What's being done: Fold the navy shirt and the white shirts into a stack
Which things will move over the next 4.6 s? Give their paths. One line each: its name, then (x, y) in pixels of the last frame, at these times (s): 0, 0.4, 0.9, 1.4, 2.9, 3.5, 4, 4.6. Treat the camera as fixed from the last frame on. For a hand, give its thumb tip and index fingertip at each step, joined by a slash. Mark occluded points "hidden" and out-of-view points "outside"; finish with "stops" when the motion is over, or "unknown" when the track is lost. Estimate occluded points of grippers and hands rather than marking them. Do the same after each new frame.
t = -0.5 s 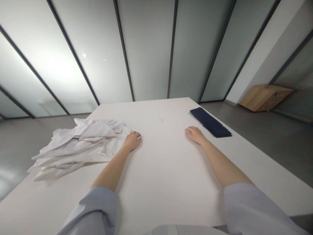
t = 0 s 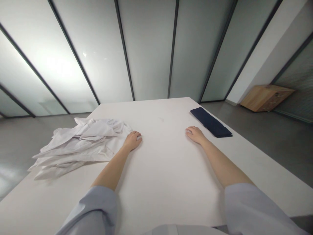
white button-up shirt: (90, 134) (90, 134) (91, 136) (95, 129) (161, 128) (160, 142) (167, 131) (169, 132)
left hand: (140, 138)/(141, 136) (139, 136)/(139, 133) (114, 132)/(107, 122) (94, 116)/(93, 118) (151, 138)/(154, 133) (152, 135)/(152, 131) (155, 135)/(153, 131) (157, 140)/(155, 136)
right hand: (187, 133)/(185, 131) (187, 133)/(185, 130) (186, 133)/(185, 130) (187, 132)/(186, 130) (176, 137)/(178, 133) (154, 148)/(151, 148) (164, 130)/(170, 128) (172, 136)/(172, 131)

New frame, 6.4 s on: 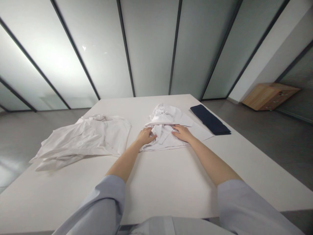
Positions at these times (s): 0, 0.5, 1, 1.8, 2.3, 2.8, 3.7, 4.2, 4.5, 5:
white button-up shirt: (167, 129) (167, 128) (167, 130) (167, 131) (168, 130) (167, 133) (167, 136) (166, 138) (165, 140) (160, 143)
left hand: (156, 136)/(153, 133) (155, 136)/(153, 133) (152, 133)/(151, 134) (150, 131)/(150, 121) (146, 129)/(147, 127) (139, 124)/(133, 117) (142, 128)/(137, 127) (152, 135)/(146, 127) (151, 138)/(144, 126) (152, 132)/(149, 125)
right hand: (172, 133)/(171, 128) (172, 133)/(171, 128) (175, 130)/(172, 128) (181, 124)/(180, 122) (162, 137)/(159, 130) (168, 135)/(166, 136) (213, 122)/(212, 121) (177, 131)/(176, 126) (176, 134)/(178, 131) (168, 133)/(168, 127)

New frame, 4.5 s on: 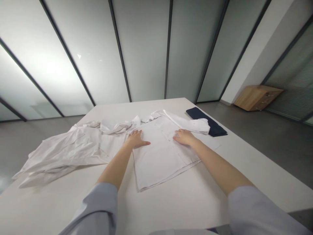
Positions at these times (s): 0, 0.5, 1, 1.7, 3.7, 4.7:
white button-up shirt: (163, 145) (159, 148) (161, 155) (159, 153) (163, 152) (163, 152)
left hand: (149, 143)/(141, 131) (150, 136)/(146, 130) (149, 142)/(146, 133) unknown
right hand: (174, 138)/(175, 135) (166, 137)/(165, 131) (169, 138)/(173, 136) (162, 115)/(162, 112) (170, 124)/(167, 125) (177, 132)/(177, 130)

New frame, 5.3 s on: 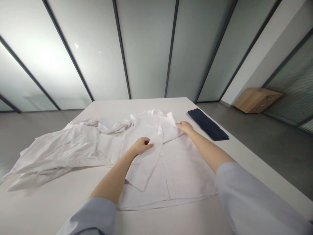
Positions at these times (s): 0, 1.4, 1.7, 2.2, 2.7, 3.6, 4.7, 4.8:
left hand: (153, 145)/(146, 146) (152, 167)/(150, 152) (147, 156)/(151, 151) (138, 140)/(141, 140) (143, 157)/(143, 157) (144, 157)/(148, 147) (139, 149)/(139, 146) (140, 149)/(139, 146)
right hand: (177, 125)/(178, 126) (174, 145)/(173, 139) (174, 145)/(173, 139) (174, 145)/(174, 137) (175, 144)/(175, 134) (175, 144)/(172, 139) (184, 129)/(186, 127) (183, 129)/(185, 128)

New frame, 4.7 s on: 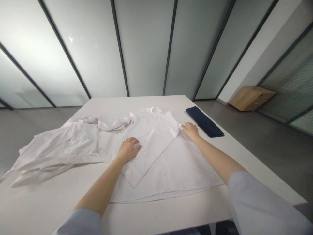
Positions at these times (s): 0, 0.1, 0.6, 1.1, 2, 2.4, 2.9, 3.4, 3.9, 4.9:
left hand: (139, 146)/(139, 143) (139, 146)/(139, 143) (140, 147)/(140, 143) (139, 147)/(139, 144) (123, 133)/(124, 127) (97, 119)/(97, 117) (146, 122)/(151, 116) (139, 137)/(141, 131) (141, 134)/(142, 129) (140, 135)/(142, 131)
right hand: (182, 126)/(184, 124) (181, 127)/(183, 126) (176, 130)/(176, 125) (170, 141)/(168, 136) (169, 141)/(168, 136) (169, 141)/(167, 137) (170, 140)/(167, 137) (175, 135)/(174, 128) (182, 130)/(180, 128) (186, 140)/(185, 140)

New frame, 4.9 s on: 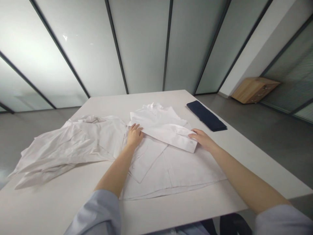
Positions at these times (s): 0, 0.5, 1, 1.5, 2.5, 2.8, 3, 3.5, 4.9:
white button-up shirt: (160, 145) (160, 144) (159, 144) (159, 144) (157, 145) (158, 144) (159, 144) (160, 143) (162, 159)
left hand: (140, 132)/(143, 128) (140, 132)/(142, 128) (134, 131)/(132, 123) (125, 126)/(125, 127) (130, 114)/(129, 115) (139, 116)/(136, 112) (140, 125)/(135, 120) (147, 132)/(143, 125) (148, 136)/(144, 129)
right hand: (188, 136)/(187, 135) (190, 135)/(189, 132) (182, 138)/(180, 134) (182, 139)/(180, 134) (182, 140)/(180, 136) (182, 139)/(180, 136) (182, 139)/(180, 136) (182, 139)/(180, 135) (175, 130)/(174, 127)

